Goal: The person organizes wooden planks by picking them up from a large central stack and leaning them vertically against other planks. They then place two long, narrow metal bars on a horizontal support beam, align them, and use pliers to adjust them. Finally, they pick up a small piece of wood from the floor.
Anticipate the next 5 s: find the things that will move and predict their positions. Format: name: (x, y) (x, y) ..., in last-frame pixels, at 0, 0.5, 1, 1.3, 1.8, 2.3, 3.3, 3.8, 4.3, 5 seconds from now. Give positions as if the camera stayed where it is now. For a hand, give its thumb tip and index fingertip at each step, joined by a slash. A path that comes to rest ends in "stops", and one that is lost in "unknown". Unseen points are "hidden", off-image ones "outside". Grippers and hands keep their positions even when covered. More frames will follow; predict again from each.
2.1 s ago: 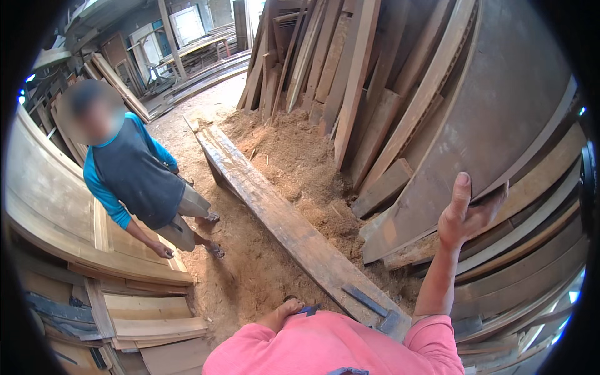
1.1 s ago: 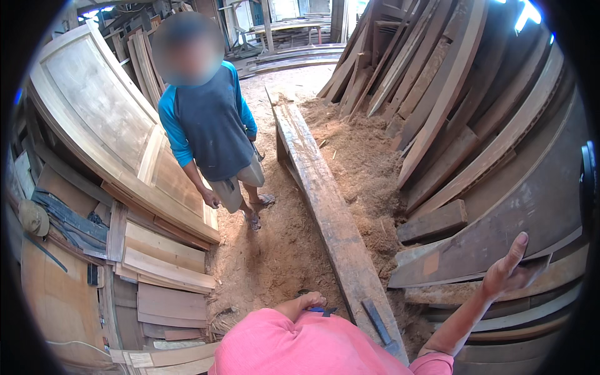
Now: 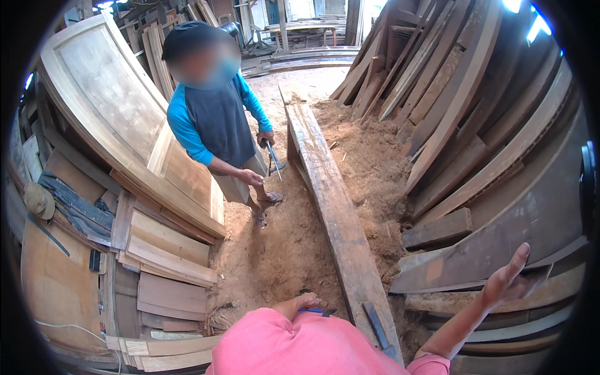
wide dark brown plank with tan patch: (520, 227) (521, 229) (520, 228) (519, 228) (521, 230) (526, 231) (547, 211) (559, 266) (550, 265) (536, 331)
left hand: (318, 302)/(316, 304) (322, 311)/(320, 310) (320, 309)/(317, 310) (317, 309)/(316, 310) (320, 307)/(318, 309) (323, 312)/(322, 312) (453, 252)/(458, 223) (483, 259)/(492, 255) (480, 257)/(490, 255) (468, 281)/(479, 282)
right hand: (529, 242)/(550, 248) (531, 245)/(550, 249) (531, 244)/(550, 248) (531, 244)/(550, 248) (530, 246)/(550, 252) (526, 245)/(549, 250) (541, 231)/(559, 233) (533, 274)/(543, 277) (527, 281)/(544, 289) (491, 330)/(512, 339)

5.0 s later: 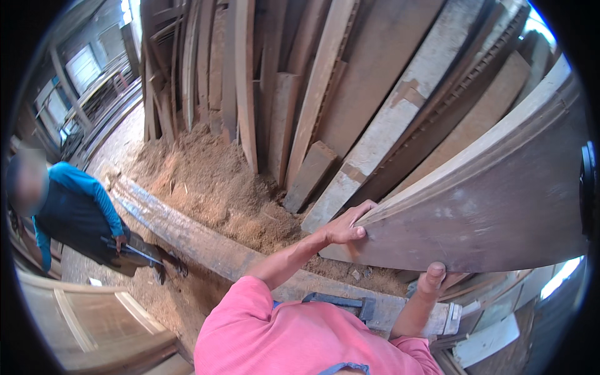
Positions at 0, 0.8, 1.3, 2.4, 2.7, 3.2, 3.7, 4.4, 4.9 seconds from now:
wide dark brown plank with tan patch: (492, 216) (382, 71) (337, 53) (359, 72) (350, 56) (338, 55) (342, 59) (377, 84) (381, 66)
long rough pale plank: (473, 127) (473, 127) (473, 127) (473, 127) (473, 127) (485, 134) (501, 138) (516, 178) (535, 151)
left hand: (363, 236)/(380, 212) (322, 199)/(345, 170) (327, 184)/(324, 154) (363, 148)/(341, 123) (359, 137)/(336, 118) (354, 137)/(330, 125) (353, 133)/(329, 123) (380, 113)/(354, 105) (373, 126)/(350, 107)
right hand: (433, 266)/(468, 239) (542, 126)/(502, 55) (390, 127)/(396, 96) (369, 261)/(372, 258) (408, 233)/(414, 227) (462, 136)/(473, 144) (474, 155)/(479, 154) (481, 206)/(493, 199) (466, 202)/(486, 197)

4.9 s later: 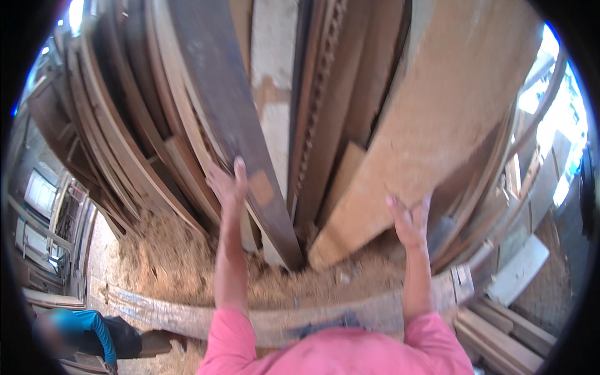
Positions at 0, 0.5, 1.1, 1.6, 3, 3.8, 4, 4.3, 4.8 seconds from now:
wide dark brown plank with tan patch: (223, 89) (236, 117) stops
long rough pale plank: (441, 122) (452, 147) (541, 271) hidden (291, 190) (277, 177) (267, 189) (276, 179) (244, 203)
left hand: (243, 162)/(213, 155) (348, 221)/(345, 191) (367, 269)/(382, 241) (360, 293)/(366, 233) (251, 340)/(255, 340) (272, 356)/(273, 354) (256, 355)/(257, 355) (239, 335)/(243, 336) (272, 339)/(275, 338)
right hand: (390, 199)/(424, 173) (385, 228)/(408, 189) (408, 304)/(435, 283) (519, 205)/(519, 168) (350, 92)/(344, 66) (345, 91)/(339, 73) (360, 109)/(350, 78) (383, 113)/(377, 83) (383, 118)/(368, 104)

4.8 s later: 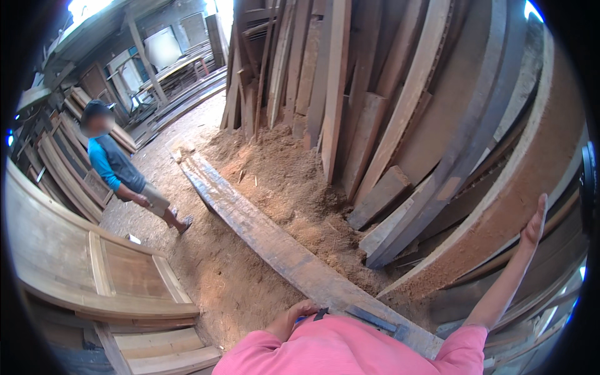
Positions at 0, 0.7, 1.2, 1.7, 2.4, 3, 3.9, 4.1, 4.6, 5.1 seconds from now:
long rough pale plank: (520, 192) (531, 197) (509, 161) (460, 102) (429, 145) (473, 168) (486, 206) (488, 176) (437, 162) (459, 110)
left hand: (325, 308)/(326, 309) (460, 248)/(458, 212) (458, 234)/(464, 221) (425, 211)/(433, 214) (412, 227)/(418, 227) (493, 288)/(466, 224) (469, 298)/(446, 237) (484, 289)/(452, 228) (439, 284)/(421, 231) (397, 163)/(375, 96)
right hand: (548, 206)/(542, 194) (542, 210)/(541, 188) (494, 241)/(506, 224) (470, 259)/(492, 239) (489, 243)/(469, 215) (490, 251)/(458, 238) (494, 277)/(462, 234) (487, 257)/(456, 222) (479, 266)/(459, 229) (483, 199)/(486, 149)

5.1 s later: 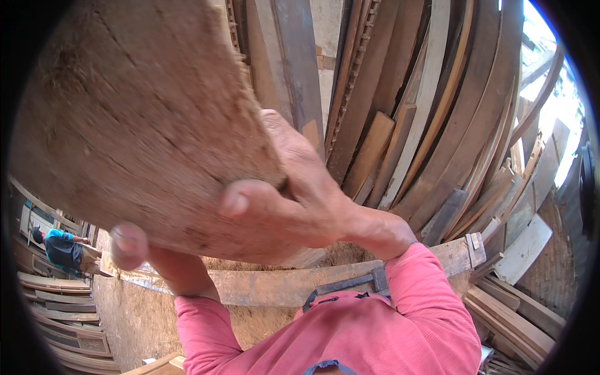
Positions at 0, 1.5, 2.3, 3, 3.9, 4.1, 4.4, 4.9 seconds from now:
wide dark brown plank with tan patch: (298, 61) (301, 66) (286, 45) (213, 146) (368, 18) (384, 47) (409, 30) (423, 57)
long rough pale plank: (150, 131) (240, 97) (249, 90) stops
left hand: (163, 218)/(123, 169) (228, 93)/(219, 96) (301, 106)/(286, 86) (241, 213)/(233, 187) (330, 129)/(301, 87) (346, 29)/(314, 13) (416, 116)/(373, 76) (413, 91)/(385, 65)
right hand: (218, 209)/(232, 117) (285, 67)/(324, 40) (273, 76)/(317, 45) (284, 178)/(277, 132) (448, 124)/(412, 53) (433, 58)/(416, 10) (449, 92)/(438, 51) (437, 73)/(448, 67)

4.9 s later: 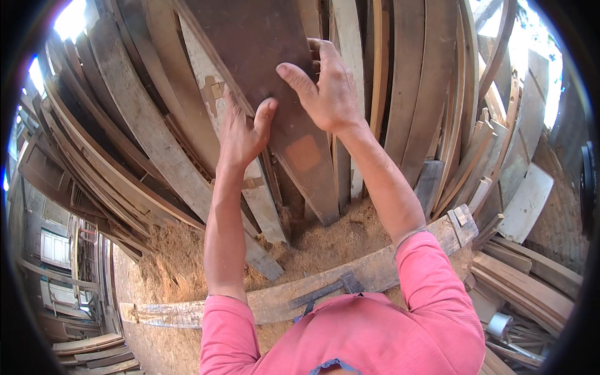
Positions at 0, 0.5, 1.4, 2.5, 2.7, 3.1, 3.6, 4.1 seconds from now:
wide dark brown plank with tan patch: (267, 56) (293, 40) (306, 72) (309, 73) (313, 61) (316, 71) (312, 72) (304, 64)
short light brown wood piece: (311, 163) (311, 163) (302, 175) (293, 175) (298, 175) (303, 172) (304, 157) (299, 159)
left hand: (274, 103)/(242, 84) (309, 87)/(281, 71) (298, 159)/(292, 152) (284, 160)/(275, 155) (289, 160)/(279, 154) (294, 157)/(283, 147) (327, 150)/(312, 140) (322, 142)/(314, 144)
right hand: (281, 72)/(315, 45) (287, 52)/(336, 18) (316, 42)/(352, 22) (302, 44)/(332, 22) (315, 48)/(342, 26) (309, 47)/(340, 22) (312, 47)/(343, 21) (307, 53)/(331, 34)

